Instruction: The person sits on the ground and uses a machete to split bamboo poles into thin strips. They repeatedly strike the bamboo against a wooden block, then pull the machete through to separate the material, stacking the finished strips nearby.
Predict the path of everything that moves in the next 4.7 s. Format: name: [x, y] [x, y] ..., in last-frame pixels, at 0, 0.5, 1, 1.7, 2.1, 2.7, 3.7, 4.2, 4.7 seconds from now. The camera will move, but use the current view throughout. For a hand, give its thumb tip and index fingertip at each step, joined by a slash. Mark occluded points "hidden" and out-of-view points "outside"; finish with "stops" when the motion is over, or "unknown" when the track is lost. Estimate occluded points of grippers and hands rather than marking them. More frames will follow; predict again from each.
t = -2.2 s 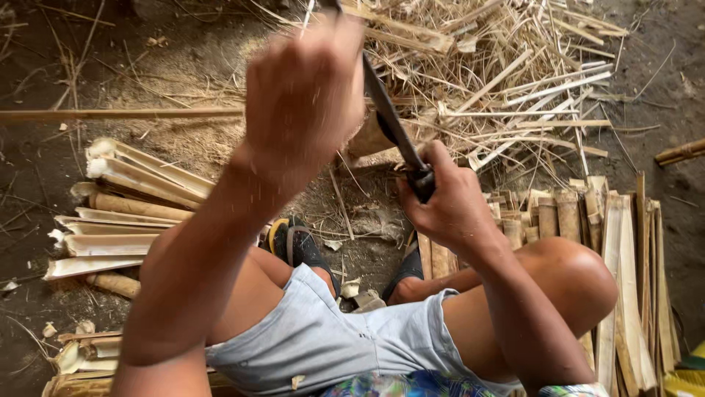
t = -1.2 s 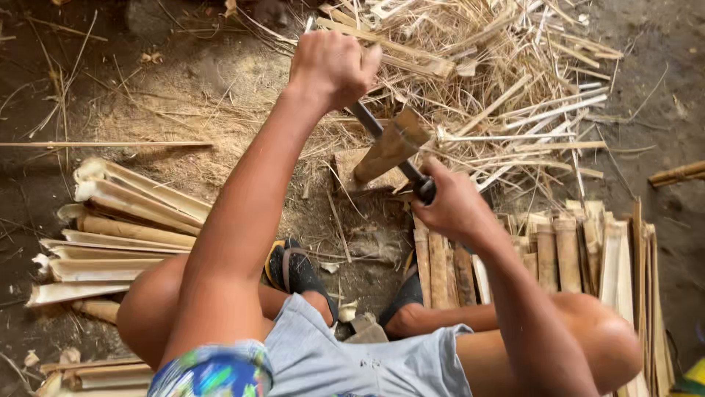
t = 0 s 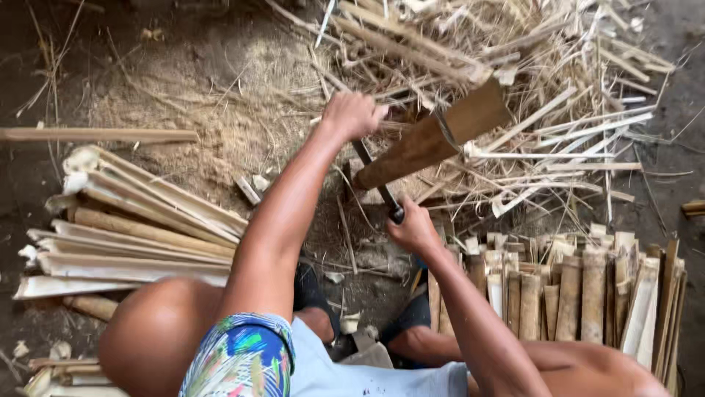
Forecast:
machete with dark blade and blue handle: [373, 174] [373, 204] [385, 195] [389, 192] [388, 196] [392, 178] [378, 176] [370, 204] [377, 198]
short bamboo slat with grey streak: [432, 138] [381, 186] [373, 142] [385, 148] [383, 161] [382, 168] [391, 188] [384, 179] [389, 197]
flat bamboo strip with a slot: hidden [432, 167] [486, 144] [430, 145] [433, 150] [549, 181] stops
left hand: [383, 114]/[365, 128] [435, 109]/[433, 62] [388, 133]/[386, 124] [391, 148]/[392, 143] [382, 157]/[379, 151] [372, 151]/[378, 128] [367, 163]/[358, 179] [352, 143]/[343, 160] [368, 189]/[353, 205]
right hand: [388, 230]/[398, 207] [374, 234]/[388, 223] [379, 229]/[387, 225] [381, 227]/[390, 216] [389, 228]/[395, 222] [395, 233]/[402, 227] [392, 267]/[401, 260] [381, 249]/[391, 242] [406, 274]/[412, 260]

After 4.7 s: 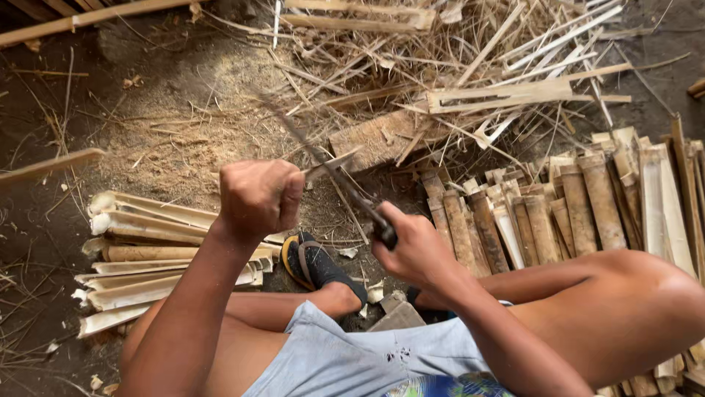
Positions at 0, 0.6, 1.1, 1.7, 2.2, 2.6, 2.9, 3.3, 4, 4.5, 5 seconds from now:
machete with dark blade and blue handle: [328, 171] [369, 153] [374, 159] [327, 143] [355, 160] [333, 131] [354, 159] [360, 167] [390, 160] [324, 143] [335, 120]
short bamboo slat with grey streak: [319, 169] [309, 164] [300, 146] [299, 132] [306, 146] [308, 129] [312, 135] [306, 129] [294, 117] [314, 144] [324, 126]
left hand: [291, 167]/[289, 186] [282, 159]/[276, 175] [263, 119]/[278, 117] [291, 120]/[277, 125] [312, 131]/[282, 115] [307, 111]/[280, 114] [289, 106]/[267, 109] [253, 100]/[260, 105] [326, 122]/[331, 112] [260, 111]/[285, 135] [317, 97]/[288, 94]
right hand: [377, 237]/[380, 222] [390, 198]/[393, 187] [392, 208]/[397, 194] [360, 226]/[367, 219] [375, 212]/[379, 205] [354, 213]/[359, 202] [363, 205]/[370, 191] [371, 210]/[376, 202] [393, 204]/[401, 196] [356, 212]/[366, 202] [367, 212]/[374, 199]

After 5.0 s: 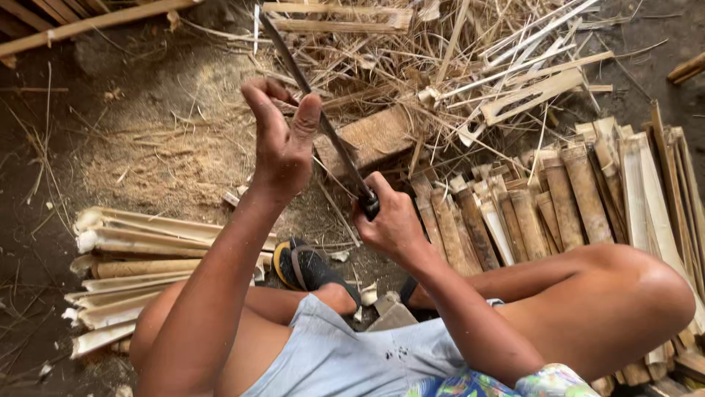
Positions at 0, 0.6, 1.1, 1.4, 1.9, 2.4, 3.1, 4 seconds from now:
machete with dark blade and blue handle: [325, 124] [367, 162] [365, 165] [345, 162] [350, 153] [331, 153] [585, 226] [636, 250]
short bamboo slat with grey streak: [314, 130] [303, 126] [296, 132] [298, 152] [304, 149] [305, 147] [334, 65] [591, 247]
left hand: [305, 102]/[277, 101] [268, 87]/[251, 87] [264, 93]/[244, 97] [266, 137]/[279, 125] [280, 143]/[301, 145] [265, 128]/[279, 126] [347, 60]/[351, 75] [553, 200]/[544, 203]
right hand: [362, 211]/[368, 199] [382, 203]/[385, 187] [378, 208]/[383, 199] [366, 219]/[373, 209] [377, 216]/[387, 195] [361, 224]/[369, 209] [547, 232]/[564, 209] [588, 286]/[601, 296]

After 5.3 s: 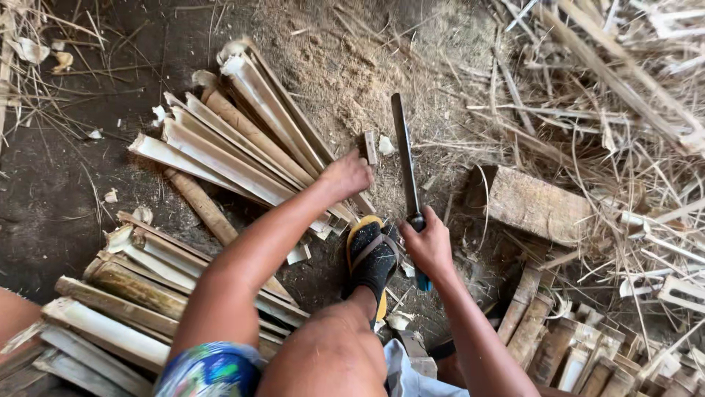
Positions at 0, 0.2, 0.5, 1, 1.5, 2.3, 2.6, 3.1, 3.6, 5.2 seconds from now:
machete with dark blade and blue handle: [409, 185] [452, 182] [468, 206] [465, 233] outside [509, 238] [638, 283] outside outside outside
long curved bamboo section: [300, 121] [325, 102] [369, 120] [488, 168] outside outside [691, 235] [667, 276] [687, 304] outside
left hand: [353, 179]/[357, 174] [382, 129]/[384, 135] unknown
right hand: [402, 221]/[414, 222] [431, 216]/[441, 221] [441, 240]/[451, 243] [447, 268]/[461, 259] outside [496, 280]/[503, 276] [592, 304]/[603, 302] outside outside outside

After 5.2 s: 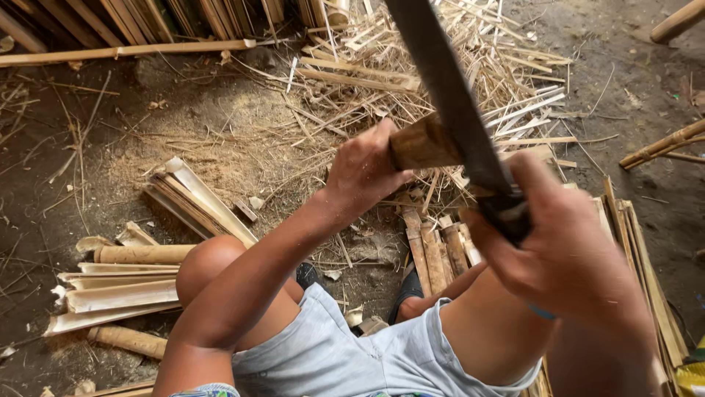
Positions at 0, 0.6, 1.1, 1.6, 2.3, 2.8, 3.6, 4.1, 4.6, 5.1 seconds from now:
machete with dark blade and blue handle: [454, 105] [420, 110] [417, 111] [352, 121] [307, 126] [332, 196] [295, 161] [315, 178] [393, 111] [360, 108]
long curved bamboo section: [416, 146] [392, 149] [419, 136] [443, 83] [442, 103] [292, 84] [265, 73] [288, 69] [222, 96] [192, 100]
thin long bamboo strip: hidden hidden hidden hidden hidden [384, 123] [386, 99] [431, 104] [392, 153] [340, 110]
thin long bamboo strip: hidden hidden hidden hidden hidden [370, 72] [370, 72] [370, 72] [361, 99] [339, 104]
left hand: [405, 169]/[390, 147] outside/[333, 26] [382, 11]/[362, 29] [367, 22]/[356, 19] [351, 119]/[339, 133] [307, 43]/[311, 49] [266, 44]/[280, 42] [295, 31]/[305, 49] [174, 35]/[199, 60] [150, 49]/[168, 56]
right hand: [458, 212]/[487, 191] [465, 190]/[484, 168] [487, 200]/[487, 167] [410, 199]/[413, 184] [360, 205]/[367, 196] [351, 224]/[359, 212] [355, 215]/[362, 204] [359, 226]/[366, 218] [419, 154]/[423, 154] [397, 182]/[391, 145]

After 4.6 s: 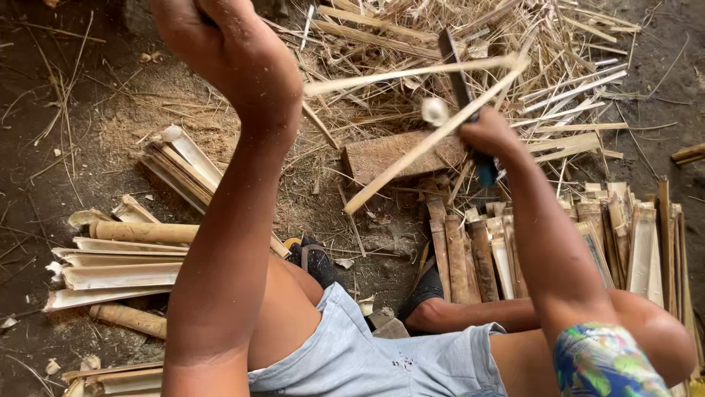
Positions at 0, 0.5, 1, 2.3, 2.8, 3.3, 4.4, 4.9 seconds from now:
machete with dark blade and blue handle: [463, 97] [417, 87] [347, 108] [375, 174] [332, 136] [346, 141] [360, 166] [316, 168]
long curved bamboo section: [259, 66] [225, 73] [201, 73] [301, 166] [294, 171] [272, 157] [269, 142] [284, 154]
rectangular wooden block: [402, 157] [402, 157] [357, 166] [375, 153] stops
thin long bamboo strip: [435, 137] [375, 76] stops
thin long bamboo strip: [413, 73] [369, 66] stops
left hand: outside/[231, 15] outside/[194, 10] [148, 9]/[165, 6] [261, 152]/[241, 134] [240, 181]/[215, 161] [198, 154]/[172, 144] [197, 123]/[199, 115] [212, 139]/[180, 135]
right hand: [457, 135]/[460, 135] [424, 161]/[422, 119] [337, 193]/[309, 151] [360, 241]/[372, 230] [339, 270]/[346, 244] [351, 217]/[358, 204] [362, 226]/[370, 213] [340, 264]/[349, 246]

